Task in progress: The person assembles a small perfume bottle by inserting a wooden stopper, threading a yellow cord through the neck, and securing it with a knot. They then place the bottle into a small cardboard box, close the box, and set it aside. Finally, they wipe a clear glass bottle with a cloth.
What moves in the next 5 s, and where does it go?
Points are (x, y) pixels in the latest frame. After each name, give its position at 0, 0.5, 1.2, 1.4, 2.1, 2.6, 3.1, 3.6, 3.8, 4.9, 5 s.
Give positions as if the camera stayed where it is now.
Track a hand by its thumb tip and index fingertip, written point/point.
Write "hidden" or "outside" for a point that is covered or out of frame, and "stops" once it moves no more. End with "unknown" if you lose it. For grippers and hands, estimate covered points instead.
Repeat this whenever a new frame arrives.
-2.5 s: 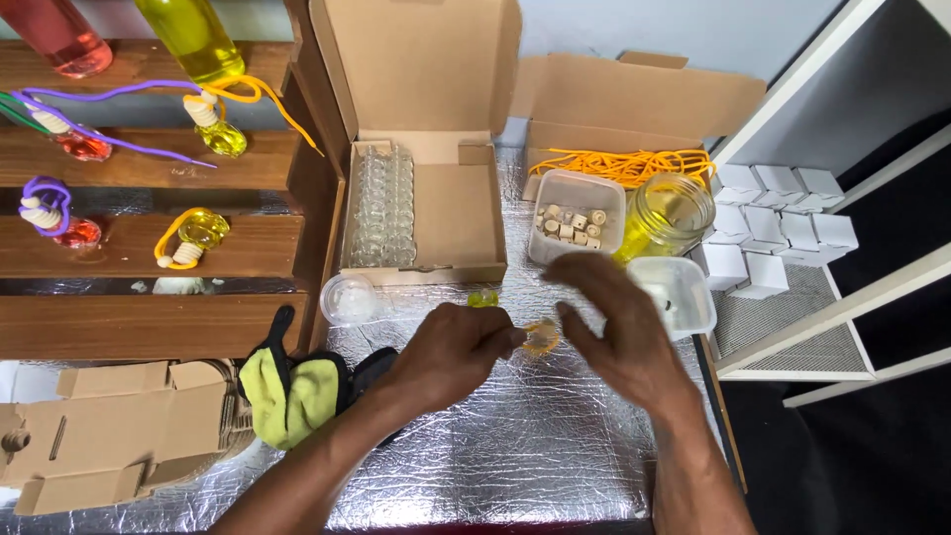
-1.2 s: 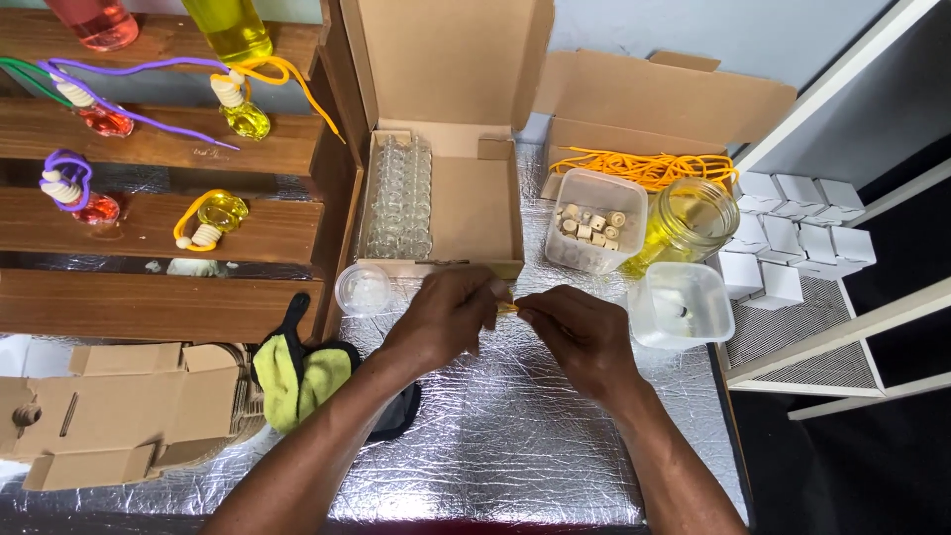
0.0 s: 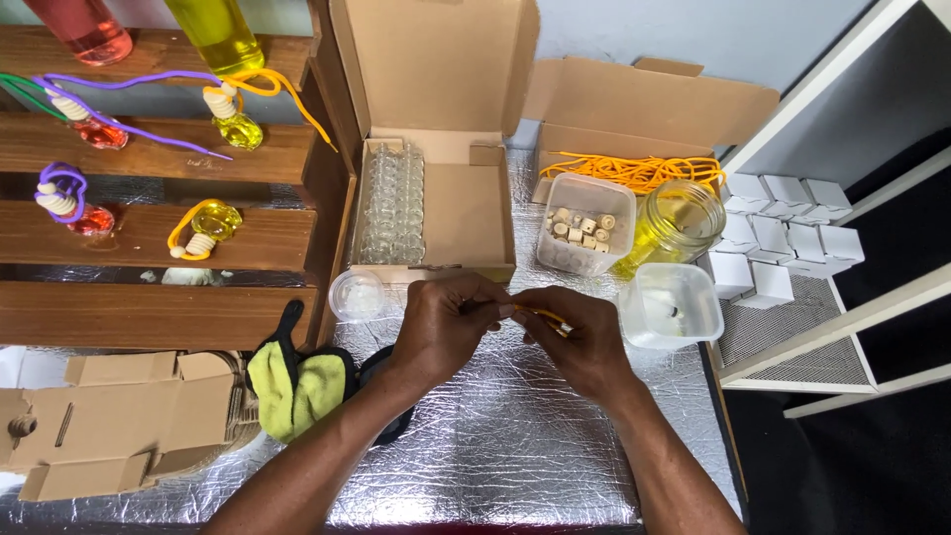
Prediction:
orange cord with wooden cap: (547, 317) (625, 333) (646, 323) (647, 324) (643, 323) (645, 324) (647, 321) (647, 321) (645, 323) (605, 301) (601, 300)
left hand: (505, 305)/(515, 295) (540, 309)/(554, 292) (595, 240)/(598, 244) (588, 231)/(601, 226) (602, 245)/(599, 249) (581, 232)/(603, 205) (581, 253)/(595, 263) (592, 258)/(598, 263) (596, 260)/(602, 261) (555, 287)/(556, 268) (553, 288)/(553, 270)
right hand: (517, 315)/(507, 305) (653, 256)/(648, 254) (689, 252)/(681, 245) (700, 251)/(692, 244) (687, 250)/(680, 242) (690, 252)/(683, 242) (685, 252)/(680, 243) (689, 253)/(683, 242) (686, 251)/(681, 241) (585, 280)/(582, 282) (579, 280)/(578, 282)

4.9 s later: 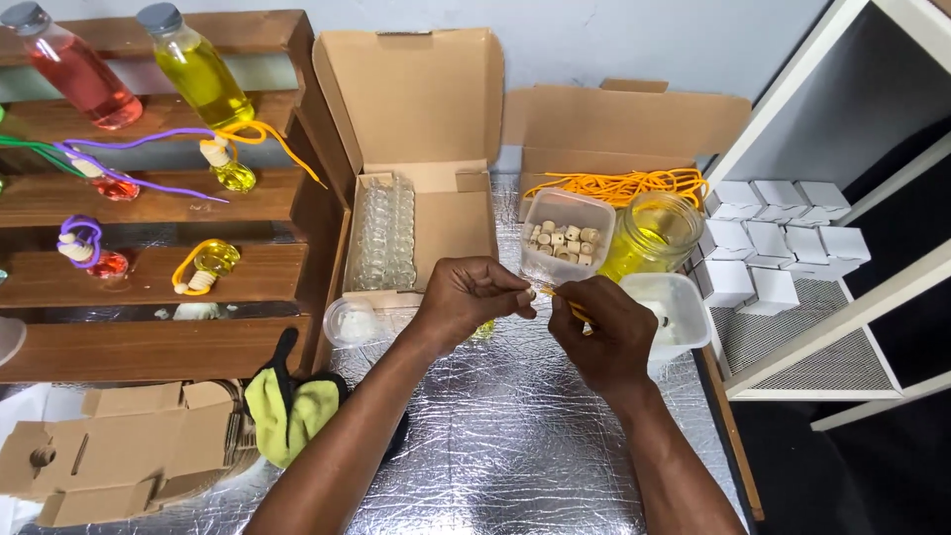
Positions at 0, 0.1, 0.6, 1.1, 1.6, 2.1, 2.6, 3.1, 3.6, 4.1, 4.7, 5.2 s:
orange cord with wooden cap: (575, 311) (572, 310) (560, 313) (551, 316) (543, 313) (526, 310) (560, 348) (475, 296) (457, 289) (524, 366) (523, 354) (510, 348)
small bottle of yellow perfume: (483, 330) (483, 330) (483, 330) (483, 330) (483, 330) (483, 330) (483, 330) (483, 330) (483, 330) (483, 330) (486, 311) (506, 320)
left hand: (531, 301)/(532, 282) (530, 302)/(529, 284) (527, 308)/(529, 289) (524, 302)/(522, 289) (527, 307)/(530, 290) (521, 305)/(522, 295) (512, 305)/(516, 306) (408, 232)/(408, 232) (371, 216)/(371, 218) (462, 298)/(473, 302) (491, 317)/(493, 300) (510, 326)/(519, 311)
right hand: (555, 292)/(551, 294) (550, 292)/(548, 294) (542, 299)/(535, 303) (538, 301)/(533, 312) (539, 308)/(533, 317) (533, 310)/(517, 307) (527, 320)/(517, 320) (527, 330)/(522, 326) (531, 333)/(521, 325) (534, 329)/(518, 325) (531, 321)/(518, 291) (521, 315)/(501, 300)

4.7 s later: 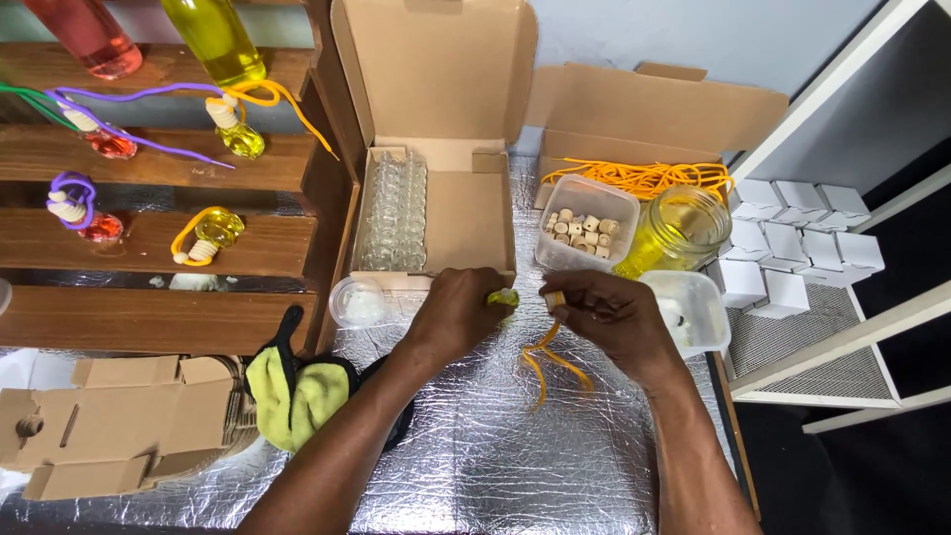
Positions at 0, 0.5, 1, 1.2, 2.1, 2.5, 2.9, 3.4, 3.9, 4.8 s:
orange cord with wooden cap: (544, 348) (532, 342) (531, 343) (534, 340) (568, 359) (573, 364) (578, 368) (575, 377) (584, 373) (586, 377)
small bottle of yellow perfume: (502, 299) (512, 306) (507, 303) (508, 303) (520, 304) (522, 309) (524, 310) (530, 311) (524, 303) (538, 309)
left hand: (508, 306)/(510, 288) (528, 316)/(538, 302) (532, 315)/(535, 299) (530, 316)/(537, 300) (527, 313)/(541, 298) (533, 321)/(546, 307) (532, 323)/(547, 308) (537, 323)/(547, 307) (532, 318)/(546, 300) (544, 321)/(555, 303)
right hand: (554, 314)/(542, 282) (545, 307)/(525, 291) (542, 308)/(524, 294) (547, 304)/(532, 291) (554, 306)/(538, 294) (554, 307)/(537, 294) (552, 314)/(542, 301) (554, 307)/(562, 308) (553, 307)/(543, 291) (557, 307)/(567, 308)

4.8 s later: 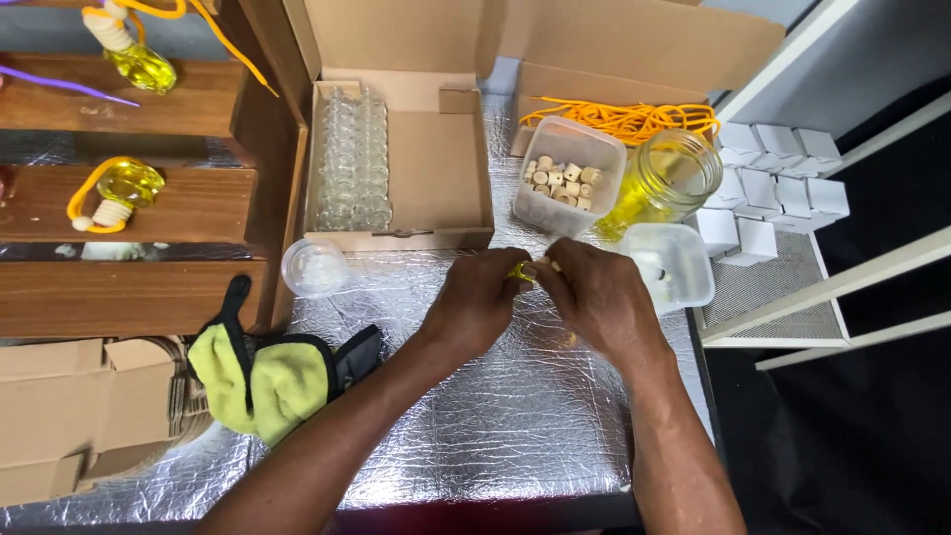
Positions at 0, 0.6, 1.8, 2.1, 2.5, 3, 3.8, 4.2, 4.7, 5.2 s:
orange cord with wooden cap: (568, 339) (541, 321) (541, 341) (538, 371) (524, 385) (539, 389) (534, 383) (519, 380) (548, 397) (560, 384)
small bottle of yellow perfume: (520, 272) (522, 267) (528, 264) (540, 278) (536, 270) (528, 264) (526, 263) (528, 257) (511, 279) (511, 279)
small folding cardboard box: (67, 416) (67, 416) (67, 416) (67, 416) (67, 416) (67, 416) (67, 416) (67, 416) (67, 416) outside
left hand: (522, 280)/(533, 261) (517, 275)/(531, 253) (531, 271)/(541, 251) (549, 288)/(557, 275) (542, 278)/(547, 263) (538, 279)/(535, 259) (508, 270)/(518, 255) (493, 272)/(507, 271) (124, 417)/(178, 312) (193, 422)/(140, 380)
right hand: (537, 266)/(547, 266) (537, 274)/(526, 236) (541, 260)/(547, 254) (561, 247)/(573, 288) (558, 251)/(574, 279) (545, 274)/(550, 254) (620, 281)/(603, 297) (593, 360)/(598, 327) (600, 368)/(590, 366) (565, 371)/(565, 354)

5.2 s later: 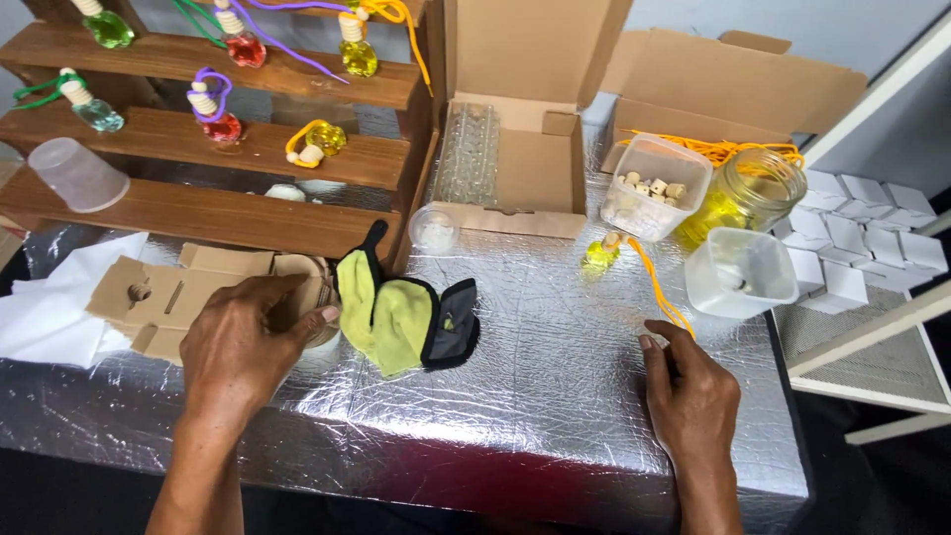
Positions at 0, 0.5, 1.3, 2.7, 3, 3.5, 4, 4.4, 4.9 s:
small folding cardboard box: (178, 297) (181, 293) (103, 293) (689, 333) (714, 341) (669, 320) (639, 326) (638, 320) (633, 338)
left hand: (335, 313)/(301, 278) (320, 302)/(297, 274) (78, 340)/(98, 366) (710, 435)/(635, 261) (630, 319)/(638, 262) (618, 258)/(645, 263) (638, 306)/(625, 242) (636, 292)/(626, 233) (639, 299)/(638, 272)
right hand: (647, 340)/(647, 326) (639, 345)/(641, 330) (660, 340)/(662, 326) (677, 345)/(709, 306) (940, 512)/(828, 314) (719, 329)/(727, 313) (675, 326)/(663, 318) (693, 300)/(697, 280) (693, 290)/(695, 276)

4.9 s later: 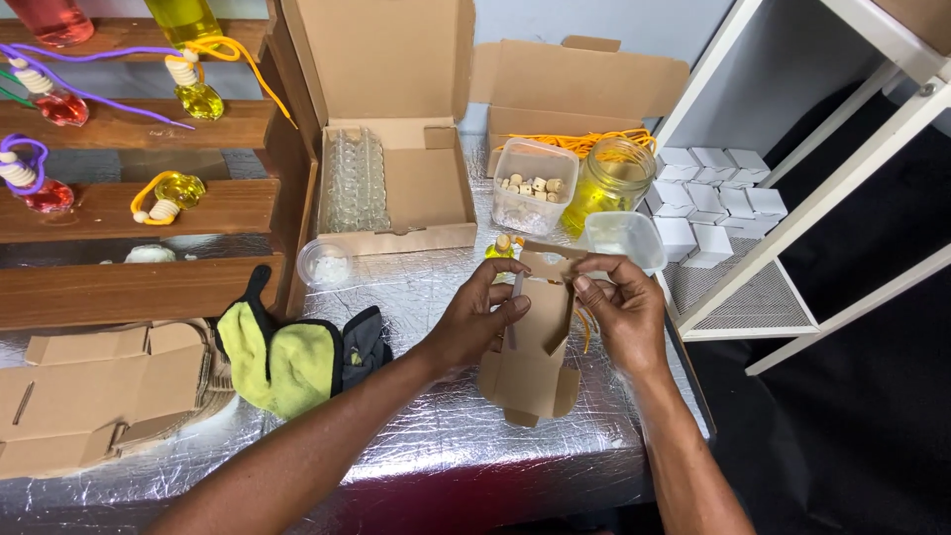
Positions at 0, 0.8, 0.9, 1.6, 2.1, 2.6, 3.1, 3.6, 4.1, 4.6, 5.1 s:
small folding cardboard box: (535, 334) (535, 344) (538, 344) (537, 331) (545, 338) (542, 342) (541, 343) (554, 343) (555, 341) (557, 349) (544, 325)
left hand: (530, 297)/(528, 271) (526, 293)/(529, 268) (527, 294)/(531, 268) (515, 287)/(515, 257) (517, 290)/(521, 262) (513, 291)/(525, 266) (521, 302)/(528, 269) (518, 292)/(528, 276) (539, 330)/(535, 269) (540, 346)/(540, 278) (529, 312)/(514, 257)
right hand: (579, 278)/(578, 264) (557, 293)/(558, 271) (562, 287)/(556, 272) (581, 304)/(584, 269) (592, 298)/(595, 264) (596, 279)/(589, 273) (585, 283)/(571, 275) (565, 316)/(574, 267) (556, 310)/(571, 272) (558, 316)/(560, 271) (591, 323)/(587, 275)

